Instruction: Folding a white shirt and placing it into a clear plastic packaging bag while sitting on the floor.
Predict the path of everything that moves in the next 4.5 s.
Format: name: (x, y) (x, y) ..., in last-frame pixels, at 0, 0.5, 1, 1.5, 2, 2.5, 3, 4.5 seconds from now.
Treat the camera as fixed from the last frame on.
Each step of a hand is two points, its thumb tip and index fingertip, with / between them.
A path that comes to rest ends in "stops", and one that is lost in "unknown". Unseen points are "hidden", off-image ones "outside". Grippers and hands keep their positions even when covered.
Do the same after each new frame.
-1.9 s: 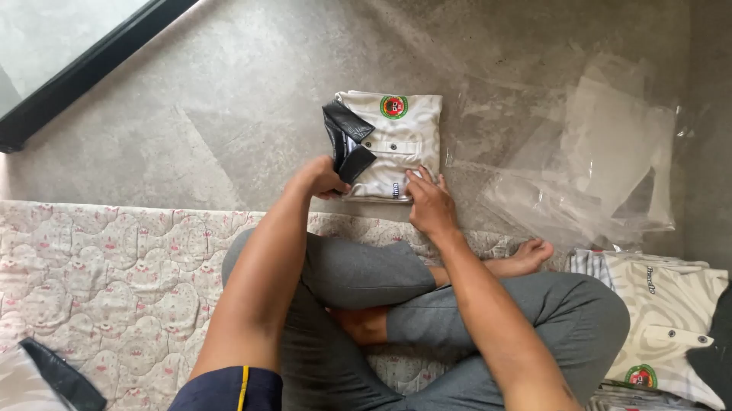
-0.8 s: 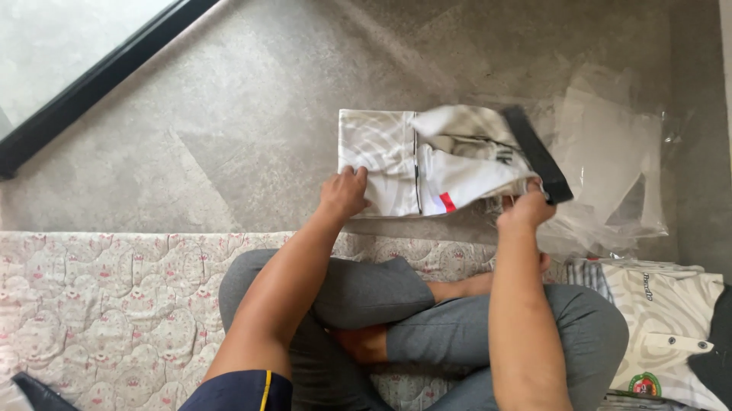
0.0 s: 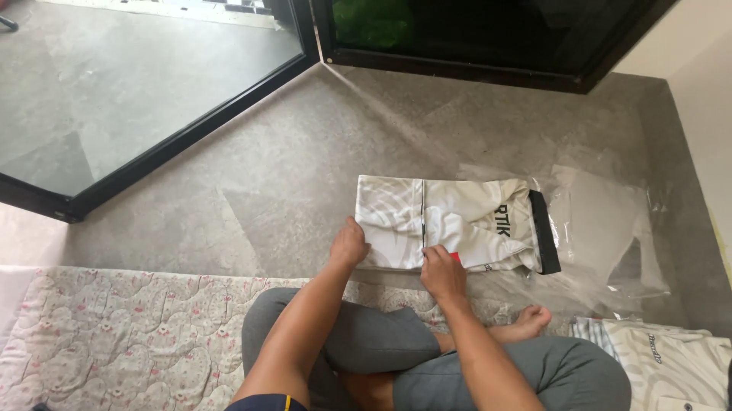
white shirt with black collar: (448, 224) (432, 225) (402, 227) (398, 226) stops
left hand: (365, 246)/(350, 228) (337, 234)/(334, 234) (337, 227)/(316, 202) (377, 245)/(372, 211) (364, 233)/(369, 216) (359, 227)/(364, 213) (360, 222)/(362, 209) (345, 215)/(348, 209)
right hand: (426, 260)/(422, 253) (403, 270)/(400, 254) (414, 258)/(413, 238) (410, 253)/(418, 231) (393, 253)/(413, 228) stops

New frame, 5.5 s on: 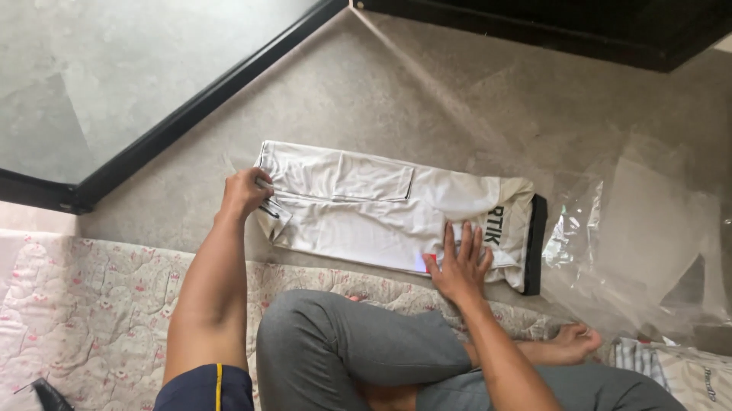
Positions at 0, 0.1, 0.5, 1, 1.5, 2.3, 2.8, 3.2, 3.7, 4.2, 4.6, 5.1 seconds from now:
white shirt with black collar: (398, 213) (400, 213) (423, 207) (446, 212) stops
left hand: (269, 197)/(270, 184) (273, 197)/(272, 185) (293, 201)/(294, 187) (318, 230)/(317, 204) (409, 197)/(413, 182) (327, 185)/(322, 179) (346, 205)/(332, 176) (344, 208)/(329, 187) (317, 172)/(297, 165) (313, 191)/(302, 166) (308, 194)/(312, 176) (330, 215)/(331, 204)
right hand: (425, 256)/(449, 227) (427, 254)/(451, 225) (461, 245)/(481, 213) (484, 248)/(504, 217) (486, 250)/(510, 218) (481, 250)/(507, 221) (480, 249)/(505, 221) (477, 250)/(503, 222) (478, 251)/(503, 223) (478, 251)/(503, 223) (478, 251)/(503, 222) (481, 247)/(505, 217)

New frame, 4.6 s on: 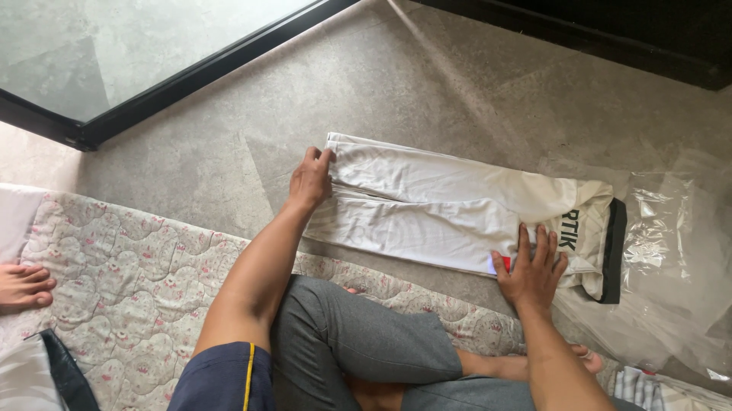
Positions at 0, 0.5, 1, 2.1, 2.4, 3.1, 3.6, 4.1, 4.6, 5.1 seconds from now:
left hand: (325, 177)/(330, 159) (345, 201)/(347, 190) (357, 216)/(354, 191) (350, 200)/(353, 189) (348, 195)/(350, 184) (344, 196)/(346, 189) (341, 189)/(345, 181) (340, 183)/(343, 175) (344, 185)/(343, 153) (324, 220)/(314, 219)
right hand: (493, 254)/(523, 227) (496, 251)/(525, 222) (602, 250)/(603, 229) (616, 284)/(615, 249) (640, 284)/(624, 260) (581, 263)/(584, 257) (585, 263)/(583, 256) (586, 259)/(588, 254) (592, 257)/(591, 248) (611, 296)/(628, 282)

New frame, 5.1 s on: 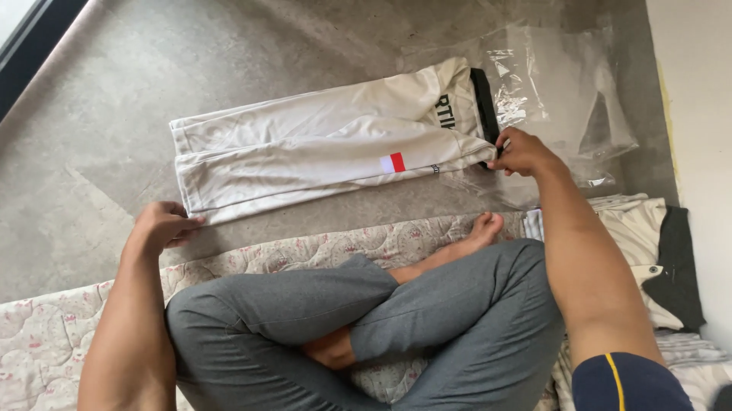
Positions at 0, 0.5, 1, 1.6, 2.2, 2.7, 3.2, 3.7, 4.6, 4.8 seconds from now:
white shirt with black collar: (337, 144) (340, 146) (339, 147) (340, 149) (338, 147) (335, 149) (338, 152) (339, 148) (342, 164) (341, 165)
left hand: (202, 221)/(191, 226) (193, 227)/(185, 218) (193, 226)/(186, 231) (194, 222)/(183, 220) (189, 230)/(183, 230) (188, 234)/(182, 232) (195, 235)/(185, 233) (187, 229)/(178, 224) (182, 191)/(172, 197) (190, 179)/(178, 184)
right hand: (491, 168)/(500, 150) (513, 165)/(501, 156) (499, 174)/(497, 171) (490, 175)/(491, 167) (480, 174)/(489, 165) (486, 172)/(490, 161) (494, 177)/(498, 171) (491, 174)/(501, 164) (465, 143)/(484, 145) (434, 138)/(445, 134)

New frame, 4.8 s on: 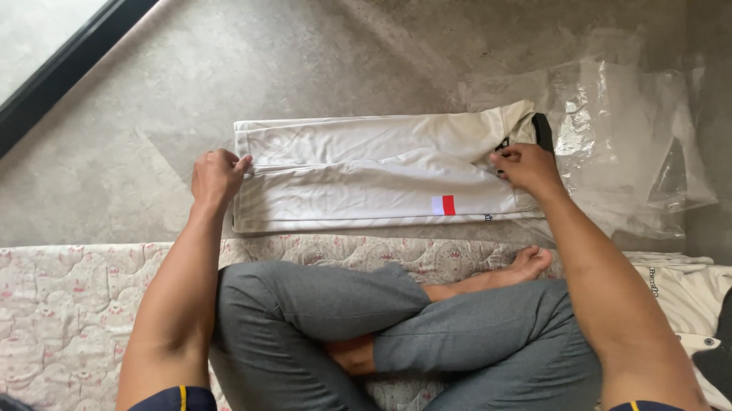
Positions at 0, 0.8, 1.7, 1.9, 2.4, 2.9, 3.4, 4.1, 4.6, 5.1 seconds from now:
left hand: (249, 161)/(236, 164) (249, 156)/(235, 155) (227, 129)/(205, 123) (244, 150)/(218, 143) (254, 170)/(231, 156) (257, 139)/(238, 129) (250, 140)/(251, 130) (247, 138)/(247, 132) (242, 135)/(237, 127) (236, 135)/(236, 130)
right hand: (490, 160)/(500, 158) (477, 142)/(492, 137) (489, 123)/(502, 120) (482, 137)/(497, 134) (483, 160)/(501, 157) (528, 124)/(538, 104) (549, 117)/(564, 108) (557, 107)/(557, 94) (561, 100)/(555, 94) (562, 105)/(559, 95)

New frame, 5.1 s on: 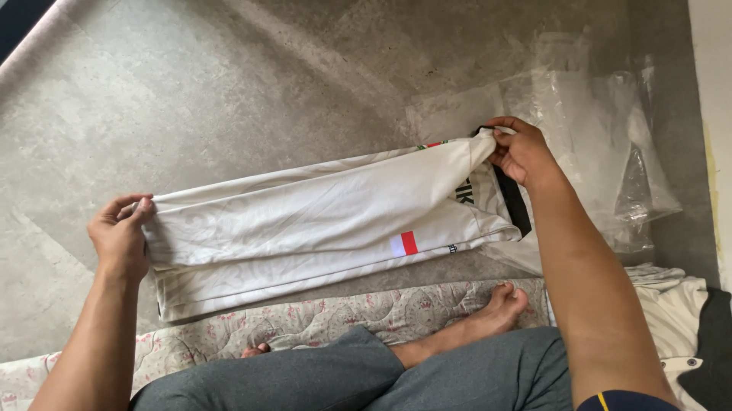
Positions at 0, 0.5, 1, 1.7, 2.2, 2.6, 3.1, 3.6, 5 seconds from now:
left hand: (147, 202)/(145, 196) (142, 199)/(135, 198) (145, 200)/(140, 200) (139, 195)/(122, 191) (170, 214)/(161, 214) (160, 211)/(153, 215) (170, 216)/(157, 212) (162, 217)/(150, 212) (227, 222)/(190, 182)
right hand: (496, 134)/(492, 123) (500, 132)/(498, 122) (481, 132)/(477, 122) (478, 122)/(484, 124) (479, 146)/(476, 138) (477, 137)/(481, 134) (479, 143)/(480, 139) (476, 139)/(478, 136) (425, 230)/(414, 191)

